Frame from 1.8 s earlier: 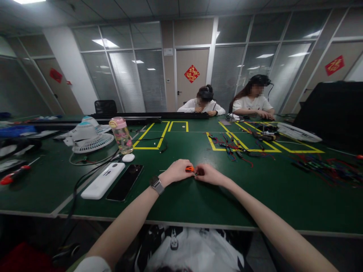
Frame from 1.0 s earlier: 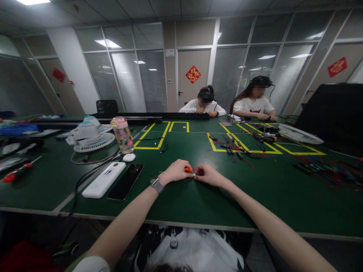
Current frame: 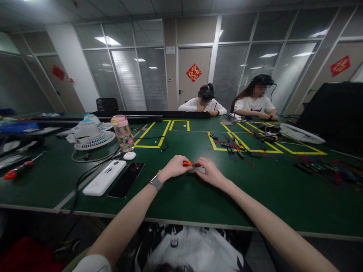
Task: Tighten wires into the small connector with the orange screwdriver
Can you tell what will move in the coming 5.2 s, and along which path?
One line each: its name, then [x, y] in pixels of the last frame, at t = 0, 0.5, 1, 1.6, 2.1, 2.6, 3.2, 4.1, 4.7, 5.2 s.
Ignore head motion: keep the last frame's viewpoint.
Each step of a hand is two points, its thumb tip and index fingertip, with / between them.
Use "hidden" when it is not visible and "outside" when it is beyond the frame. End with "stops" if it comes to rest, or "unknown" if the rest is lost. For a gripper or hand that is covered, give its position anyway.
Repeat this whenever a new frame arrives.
small black connector with wires: [197, 170] [195, 170] [197, 169] [195, 171] [195, 170] [195, 171] [199, 174] [296, 176] [294, 168] [298, 167]
left hand: [192, 168]/[190, 168] [193, 169]/[187, 171] [192, 169]/[189, 168] [190, 169]/[189, 168] [190, 170]/[189, 168] [189, 163]/[189, 164] [189, 158]/[190, 159] [191, 162]/[192, 161] stops
right hand: [195, 170]/[193, 168] [195, 168]/[193, 169] [195, 169]/[194, 171] [195, 170]/[191, 172] [194, 171]/[190, 169] [193, 175]/[190, 172] [199, 177]/[196, 174] [293, 176]/[294, 176] [290, 167]/[291, 169] [295, 167]/[296, 168]

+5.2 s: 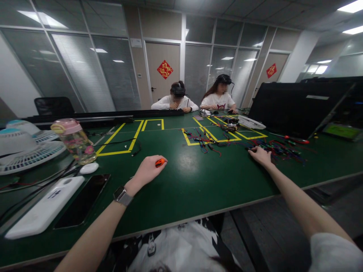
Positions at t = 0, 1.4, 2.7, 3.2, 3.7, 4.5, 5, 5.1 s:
orange-handled screwdriver: [161, 162] [162, 164] [163, 164] [163, 164] [164, 166] [160, 152] [156, 154] [158, 155]
small black connector with wires: hidden hidden [222, 145] [223, 145] [228, 139] [174, 170] stops
left hand: [166, 163]/[167, 163] [167, 165]/[169, 164] [167, 166]/[170, 166] [168, 166]/[170, 166] [168, 167]/[170, 167] [159, 153]/[164, 151] [156, 147]/[153, 142] [157, 148]/[154, 143]
right hand: [250, 150]/[250, 151] [254, 147]/[258, 145] [224, 146]/[222, 147] [223, 145]/[225, 146] [225, 135]/[226, 136] [174, 173]/[174, 171] [175, 175]/[173, 176] [174, 175]/[172, 174]

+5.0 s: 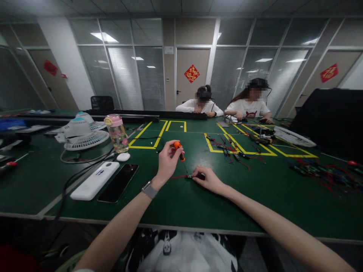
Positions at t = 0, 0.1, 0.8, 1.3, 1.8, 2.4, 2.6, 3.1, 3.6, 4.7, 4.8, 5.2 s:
orange-handled screwdriver: [181, 155] [183, 156] [187, 158] [187, 158] [187, 158] [193, 156] [195, 152] [195, 157] [193, 158] [197, 159] stops
left hand: [182, 148]/[179, 143] [183, 149]/[180, 144] [188, 153]/[185, 147] [188, 153]/[186, 147] [189, 153]/[186, 146] [193, 149]/[200, 145] [196, 145]/[202, 142] [199, 149]/[204, 146] [197, 148]/[199, 146] [201, 151]/[204, 149] stops
right hand: [195, 179]/[194, 179] [194, 179]/[192, 177] [194, 179]/[191, 172] [195, 179]/[191, 172] [194, 179]/[191, 172] [191, 179]/[192, 178] stops

